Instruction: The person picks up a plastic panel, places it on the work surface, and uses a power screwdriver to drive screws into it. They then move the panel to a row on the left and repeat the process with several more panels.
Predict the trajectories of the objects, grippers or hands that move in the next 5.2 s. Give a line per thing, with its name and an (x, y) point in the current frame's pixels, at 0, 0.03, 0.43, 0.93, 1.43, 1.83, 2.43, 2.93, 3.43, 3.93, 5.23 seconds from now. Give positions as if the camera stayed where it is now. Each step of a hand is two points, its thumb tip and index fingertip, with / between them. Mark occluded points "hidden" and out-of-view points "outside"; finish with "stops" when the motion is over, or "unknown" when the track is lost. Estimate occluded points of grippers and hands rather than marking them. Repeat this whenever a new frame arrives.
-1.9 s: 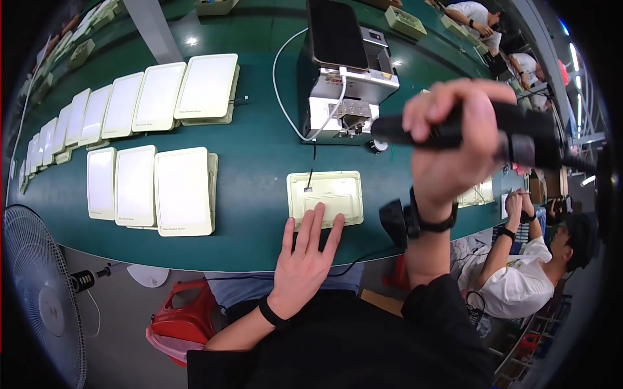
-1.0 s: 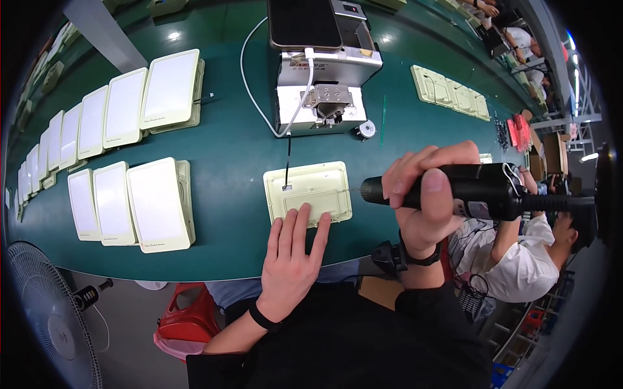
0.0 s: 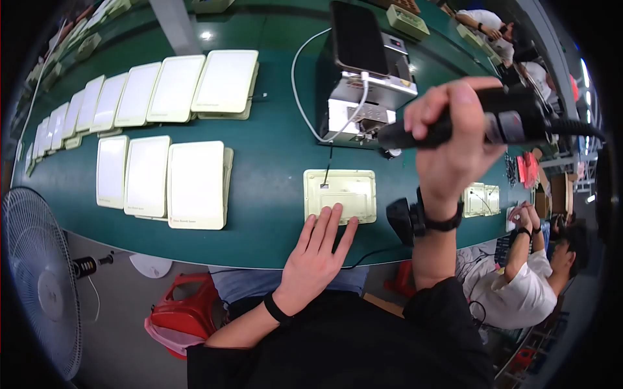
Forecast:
black power screwdriver: (467, 121) (468, 131) (392, 197) (373, 197) (463, 100) (475, 202) (442, 240) (481, 175) (445, 211) (408, 245) (435, 232)
pale green plastic panel: (340, 196) (341, 197) (335, 194) (334, 194) (337, 202) (338, 197) (341, 195) (342, 198) (332, 198) (334, 199) (253, 204)
stack of white-faced panels: (147, 176) (147, 176) (147, 176) (147, 176) (147, 176) (147, 176) (147, 176) (147, 176) (147, 176) (147, 176) (135, 183)
stack of white-faced panels: (112, 171) (112, 171) (112, 171) (112, 171) (112, 171) (112, 171) (112, 171) (112, 171) (112, 171) (112, 171) (98, 182)
left hand: (334, 247)/(352, 218) (335, 247)/(354, 218) (339, 253)/(352, 223) (338, 253)/(350, 222) (338, 250)/(346, 209) (322, 226)/(328, 190) (315, 230)/(330, 192) (319, 229)/(332, 192) (317, 229)/(329, 191) (320, 229)/(330, 192) (285, 233)/(258, 200)
right hand: (459, 88)/(448, 86) (464, 98)/(452, 95) (347, 191)/(358, 165) (328, 189)/(344, 166) (458, 68)/(458, 65) (487, 196)/(481, 173) (436, 238)/(437, 219) (503, 148)/(496, 134) (455, 208)/(454, 179) (383, 253)/(394, 223) (453, 231)/(440, 216)

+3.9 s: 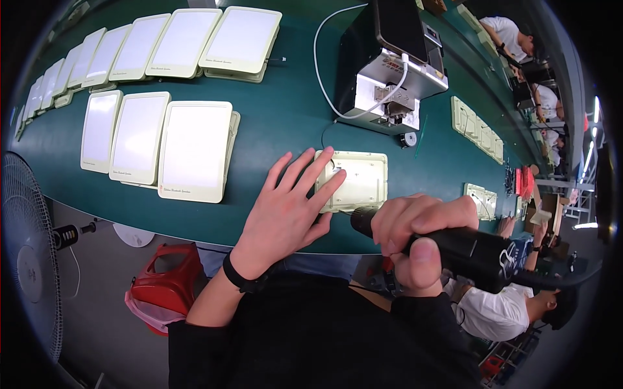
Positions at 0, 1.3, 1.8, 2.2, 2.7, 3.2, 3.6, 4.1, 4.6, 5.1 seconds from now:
black power screwdriver: (443, 245) (450, 232) (453, 233) (480, 303) (506, 324) (525, 111) (472, 158) (441, 151) (510, 153) (484, 159)
pale green plastic panel: (350, 182) (259, 178) (163, 169) (145, 160) stops
pale green plastic panel: hidden hidden hidden (517, 208) (459, 207) (385, 194) (347, 179) (340, 180) (342, 191) (349, 191)
stack of white-faced panels: (195, 151) (185, 149) (109, 149) (97, 146) stops
stack of white-faced panels: (139, 137) (125, 143) (75, 145) (69, 140) stops
stack of white-faced panels: (100, 131) (84, 140) (52, 144) stops
left hand: (325, 212)/(342, 174) (287, 212)/(262, 174) (184, 194)/(166, 169) (361, 233)/(386, 206) (427, 232)/(447, 209) (315, 256)/(337, 208) (319, 257)/(338, 207) (320, 258)/(338, 209) (329, 258)/(343, 208) (323, 236)/(339, 207)
right hand: (421, 251)/(427, 219) (469, 233)/(456, 216) (467, 236)/(454, 215) (466, 329)/(469, 314) (501, 357)/(505, 341) (512, 81)/(509, 80) (467, 139)/(461, 128) (416, 132)/(418, 125) (510, 122)/(515, 111) (479, 133)/(477, 128)

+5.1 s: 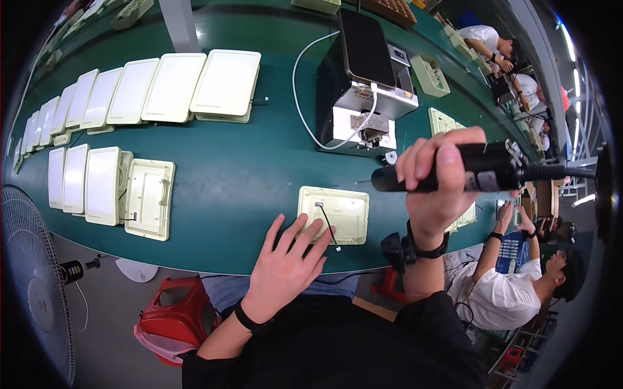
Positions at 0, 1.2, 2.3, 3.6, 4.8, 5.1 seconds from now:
black power screwdriver: (453, 170) (464, 116) (464, 213) (468, 125) (425, 216) (485, 149)
pale green plastic panel: (333, 216) (350, 212) (356, 199) (342, 211) (333, 220) (342, 232)
right hand: (445, 148)/(444, 143) (455, 79)/(455, 84) (464, 200)/(463, 192) (470, 89)/(466, 89) (391, 200)/(400, 187) (492, 111)/(487, 115)

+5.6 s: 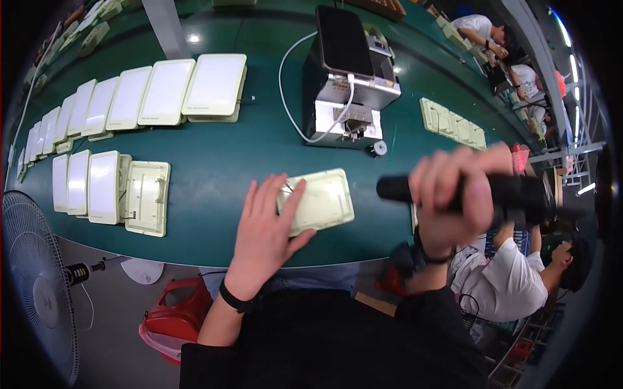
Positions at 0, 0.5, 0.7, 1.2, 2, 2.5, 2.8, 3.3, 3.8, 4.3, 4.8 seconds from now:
black power screwdriver: (465, 193) (425, 235) (415, 237) (466, 168) (374, 247) (366, 253) (378, 255) (438, 243) (438, 234) (455, 255) (484, 323)
pale green plastic panel: (315, 201) (312, 199) (314, 199) (314, 198) (311, 199) (312, 198) (309, 205) (275, 215) (148, 197) (138, 188) (138, 188)
pale green plastic panel: hidden hidden hidden hidden hidden hidden hidden hidden hidden (459, 221) (417, 211)
left hand: (309, 230)/(304, 185) (302, 228)/(290, 179) (298, 229)/(290, 177) (295, 232)/(291, 179) (299, 235)/(291, 179) (299, 235)/(291, 178) (306, 234)/(294, 189) (286, 244)/(269, 214) (142, 214)/(147, 207) (233, 221)/(217, 197) (416, 233)/(432, 208)
right hand: (477, 184)/(474, 172) (406, 248)/(410, 217) (398, 244)/(406, 217) (483, 140)/(479, 132) (362, 264)/(370, 222) (345, 273)/(359, 234) (387, 261)/(388, 234) (470, 243)/(459, 226) (466, 225)/(455, 215) (472, 265)/(463, 248) (512, 347)/(510, 330)

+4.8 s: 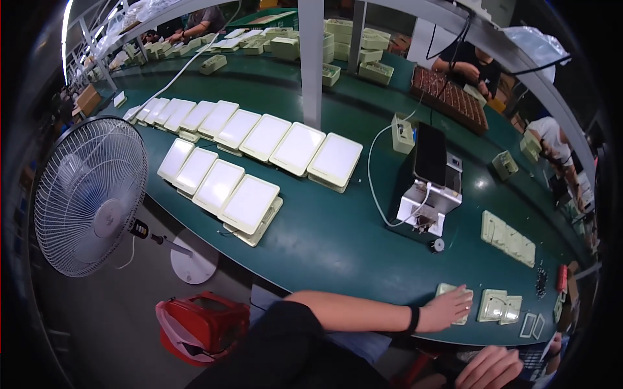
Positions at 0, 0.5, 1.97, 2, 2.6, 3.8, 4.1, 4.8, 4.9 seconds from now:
black power screwdriver: (477, 376) (492, 215) (456, 255) (455, 255) (483, 206) (435, 241) (436, 242) (477, 242) (475, 265)
pale green plastic panel: (454, 303) (392, 271) (383, 266) (383, 267) (382, 272) (382, 271) (383, 274) (389, 272) (389, 273)
left hand: (448, 328)/(469, 308) (364, 305)/(384, 295) (371, 303)/(388, 293) (371, 304)/(387, 294) (369, 303)/(386, 292) (371, 305)/(387, 290) (373, 303)/(389, 288) stops
right hand: outside/(499, 388) (481, 191)/(485, 192) (445, 241)/(450, 243) (445, 241)/(449, 243) (480, 181)/(481, 184) (416, 225)/(425, 227) (416, 225)/(424, 227) (479, 224)/(481, 223) (478, 251)/(480, 247)

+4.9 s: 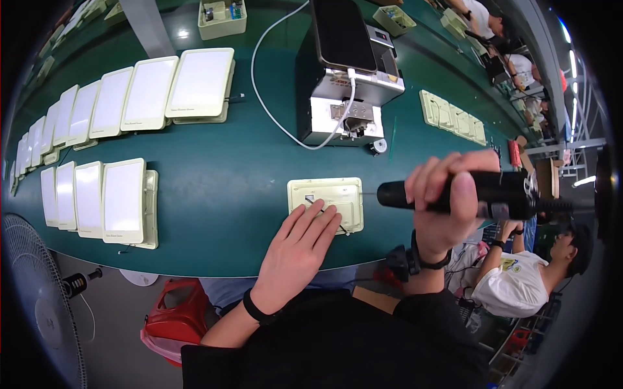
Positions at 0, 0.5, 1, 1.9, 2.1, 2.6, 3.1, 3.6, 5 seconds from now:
black power screwdriver: (459, 195) (484, 234) (490, 259) (464, 221) (458, 216) (452, 215) (453, 123) (457, 120) (468, 139)
left hand: (320, 240)/(336, 215) (339, 232)/(352, 205) (341, 229)/(347, 218) (336, 234)/(334, 209) (337, 235)/(334, 209) (335, 235)/(334, 209) (326, 240)/(323, 190) (310, 232)/(300, 179) unknown
right hand: (462, 177)/(460, 165) (513, 248)/(506, 210) (516, 289)/(515, 245) (455, 217)/(452, 196) (449, 209)/(446, 193) (445, 206)/(442, 194) (445, 98)/(447, 98) (454, 93)/(455, 97) (475, 90)/(469, 86)

